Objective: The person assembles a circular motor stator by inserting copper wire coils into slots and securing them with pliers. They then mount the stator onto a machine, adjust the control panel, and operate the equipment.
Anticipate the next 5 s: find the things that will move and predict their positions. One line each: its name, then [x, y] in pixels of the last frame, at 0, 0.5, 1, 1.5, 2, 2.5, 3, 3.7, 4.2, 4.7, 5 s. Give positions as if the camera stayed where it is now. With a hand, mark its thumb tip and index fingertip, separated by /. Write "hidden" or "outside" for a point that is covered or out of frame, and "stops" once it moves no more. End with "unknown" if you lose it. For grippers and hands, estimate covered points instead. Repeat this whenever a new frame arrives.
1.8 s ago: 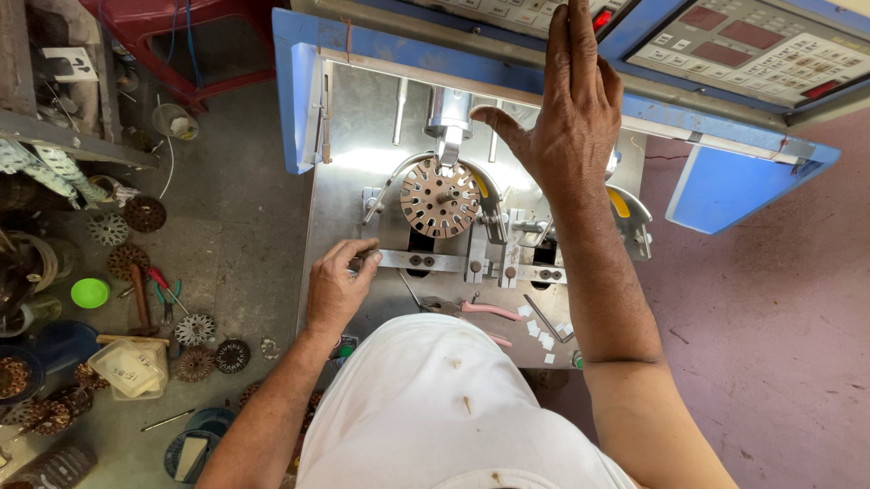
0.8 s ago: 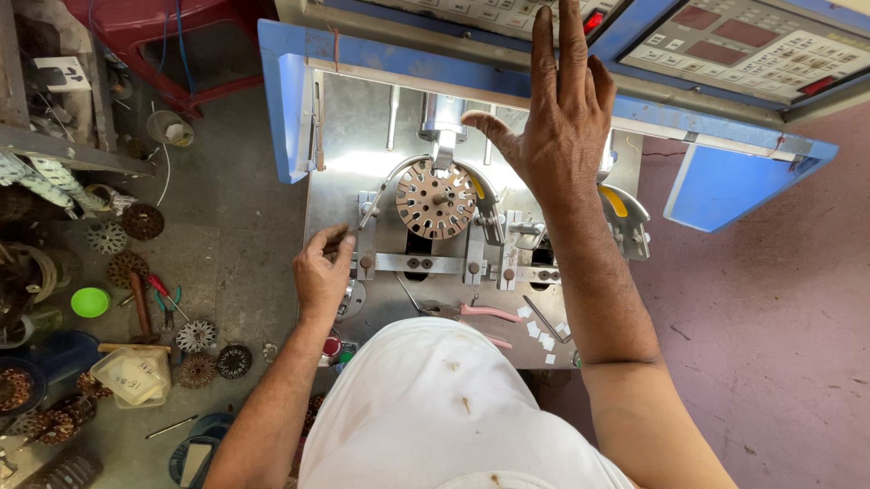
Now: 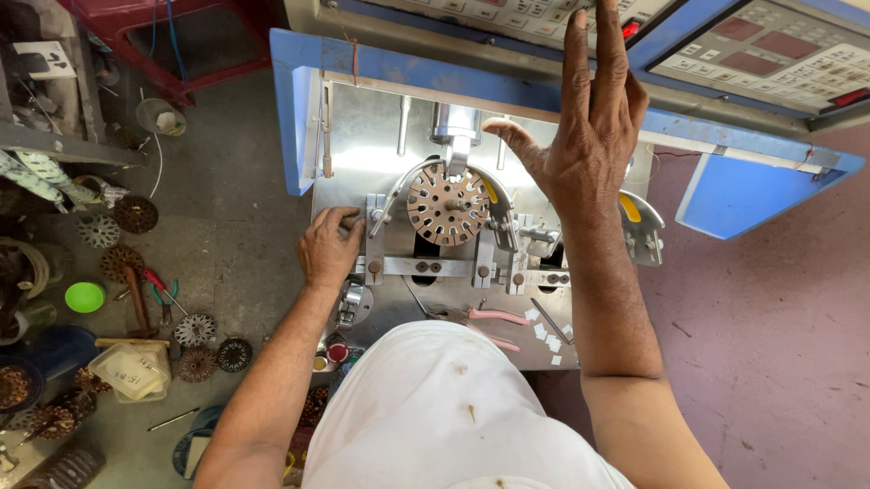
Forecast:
left hand: [361, 224]/[355, 215] [365, 210]/[356, 205] [357, 194]/[334, 173] [367, 190]/[339, 163] stops
right hand: [502, 148]/[580, 39] [496, 148]/[578, 37] [480, 141]/[580, 26] [463, 142]/[540, 7] [456, 133]/outside [491, 125]/[579, 26] [510, 123]/[606, 38] [516, 125]/[601, 36] [508, 122]/[589, 39] [490, 132]/[572, 32] [493, 128]/[575, 35]

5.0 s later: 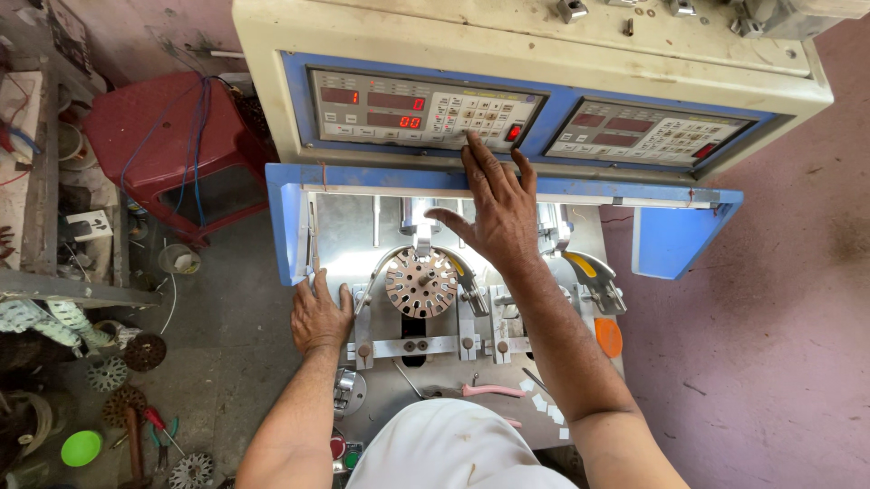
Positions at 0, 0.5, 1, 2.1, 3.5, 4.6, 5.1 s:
right hand: [429, 216]/[469, 148] [434, 212]/[477, 147] [428, 219]/[472, 143] [424, 230]/[465, 127] [430, 220]/[460, 146] [435, 207]/[482, 144] [437, 207]/[483, 143]

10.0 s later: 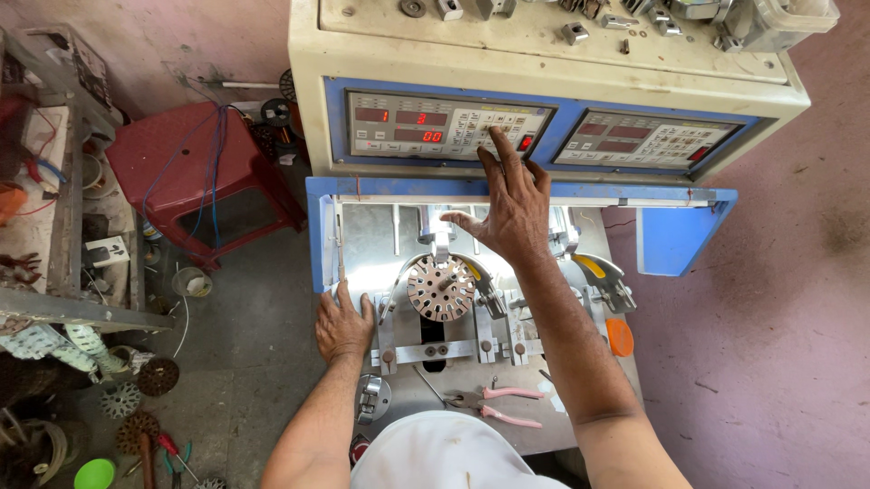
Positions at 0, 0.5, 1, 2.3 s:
right hand: [441, 223]/[485, 150] [443, 219]/[475, 163] [448, 220]/[474, 160] [455, 212]/[491, 154]

